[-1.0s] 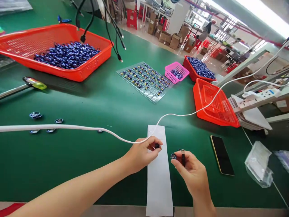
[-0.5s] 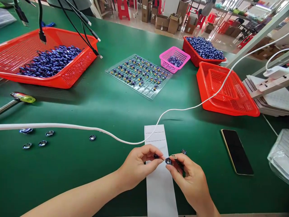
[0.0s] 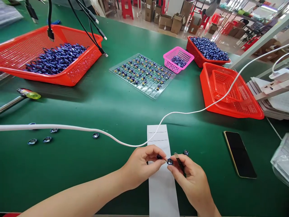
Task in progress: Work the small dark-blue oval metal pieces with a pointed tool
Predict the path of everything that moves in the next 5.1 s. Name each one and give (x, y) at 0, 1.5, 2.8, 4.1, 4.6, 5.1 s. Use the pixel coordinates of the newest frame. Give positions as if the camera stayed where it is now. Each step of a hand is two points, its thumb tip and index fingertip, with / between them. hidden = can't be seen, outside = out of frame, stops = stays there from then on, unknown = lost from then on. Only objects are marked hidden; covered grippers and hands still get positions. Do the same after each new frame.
black tweezers with pale end: (180, 164) (179, 166) (179, 167) (170, 175) (163, 172) (181, 168)
dark-blue oval metal piece: (170, 162) (169, 163) (168, 163) (158, 171) (161, 169) (170, 162)
dark-blue oval metal piece: (159, 157) (159, 159) (158, 158) (155, 149) (154, 149) (159, 159)
left hand: (165, 162)/(166, 160) (164, 163)/(167, 163) (162, 161)/(167, 162) (161, 152)/(160, 151) (160, 151)/(159, 151) (167, 164)/(166, 162)
right hand: (170, 166)/(170, 162) (170, 167)/(168, 163) (171, 167)/(169, 164) (165, 172)/(161, 167) (168, 168)/(163, 171) (175, 163)/(171, 160)

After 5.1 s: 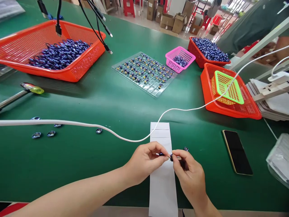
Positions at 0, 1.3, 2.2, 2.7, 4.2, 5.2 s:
black tweezers with pale end: (182, 163) (178, 162) (178, 164) (178, 163) (173, 170) (238, 174)
dark-blue oval metal piece: (172, 157) (168, 158) (167, 159) (167, 159) (166, 158) (164, 152)
left hand: (169, 159)/(168, 157) (165, 157)/(166, 157) (165, 157)/(166, 157) (165, 157)/(166, 157) (163, 157)/(166, 157) (158, 153)/(164, 154)
right hand: (176, 159)/(172, 156) (170, 162)/(169, 158) (170, 163)/(169, 160) (169, 163)/(169, 160) (173, 166)/(168, 161) (269, 186)/(244, 170)

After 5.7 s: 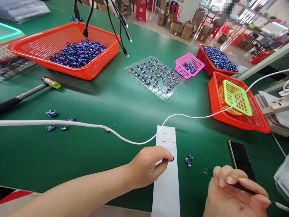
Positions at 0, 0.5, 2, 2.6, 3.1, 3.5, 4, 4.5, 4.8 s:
black tweezers with pale end: (242, 188) hidden (190, 181) (188, 179) (187, 178) (186, 178) (186, 179) stops
dark-blue oval metal piece: (172, 159) (175, 161) (175, 167) stops
left hand: (166, 159)/(172, 162) (167, 164)/(176, 167) (170, 165)/(174, 165) (168, 166)/(175, 167) stops

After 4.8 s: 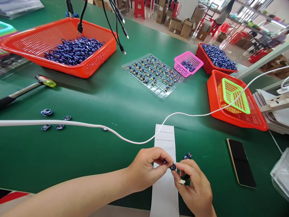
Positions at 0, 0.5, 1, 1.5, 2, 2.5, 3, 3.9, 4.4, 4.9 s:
black tweezers with pale end: (185, 178) (185, 180) (185, 180) (182, 185) (181, 184) (180, 185) (205, 154) (199, 148) (211, 139) (213, 179)
dark-blue oval metal piece: (173, 167) (173, 167) (173, 167) (173, 167) (173, 167) (172, 167) (198, 149) (202, 140) (204, 135) (203, 134)
dark-blue oval metal piece: (164, 162) (164, 161) (164, 162) (165, 163) (165, 164) (165, 162) (162, 155) (162, 151) (161, 150) (163, 154)
left hand: (166, 164)/(173, 165) (167, 164)/(172, 165) (167, 164)/(172, 164) (165, 165)/(173, 167) (165, 165)/(172, 167) (166, 164)/(173, 165) (168, 158)/(169, 158) (166, 154)/(167, 155) (166, 153)/(167, 154) (174, 160)/(168, 156)
right hand: (177, 172)/(177, 167) (176, 172)/(176, 167) (177, 173)/(176, 168) (181, 175)/(174, 175) (180, 175)/(173, 175) (180, 176)/(173, 175) (199, 151)/(198, 152) (198, 148)/(195, 146) (210, 138)/(207, 133) (219, 178)/(198, 171)

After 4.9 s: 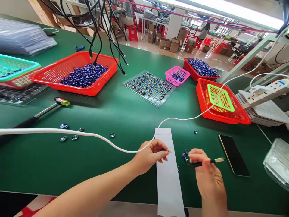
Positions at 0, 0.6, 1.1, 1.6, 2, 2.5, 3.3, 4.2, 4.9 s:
black tweezers with pale end: (202, 163) (194, 159) (193, 161) (192, 160) (191, 161) (194, 160) (195, 165) (192, 167) (193, 167)
left hand: (171, 153)/(167, 152) (170, 152)/(166, 149) (169, 152)/(166, 149) (167, 154)/(167, 151) (165, 155)/(166, 152) (167, 156)/(167, 153) (169, 159)/(170, 154) stops
right hand: (206, 161)/(191, 160) (190, 158)/(187, 153) (187, 162)/(185, 155) (187, 159)/(184, 156) (185, 160)/(182, 157) (189, 159)/(186, 157) (187, 164)/(186, 160) (183, 165)/(182, 161) (183, 165)/(183, 161)

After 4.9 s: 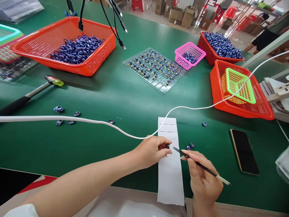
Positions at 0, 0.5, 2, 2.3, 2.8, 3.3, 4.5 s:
black tweezers with pale end: (200, 165) (198, 164) (200, 165) (199, 163) (200, 161) (200, 161) (195, 174)
right hand: (189, 161)/(189, 157) (186, 161)/(186, 156) (189, 163)/(191, 158) (189, 160)/(190, 155) (191, 159)/(190, 155) (190, 159)/(189, 154) (186, 169)/(185, 165)

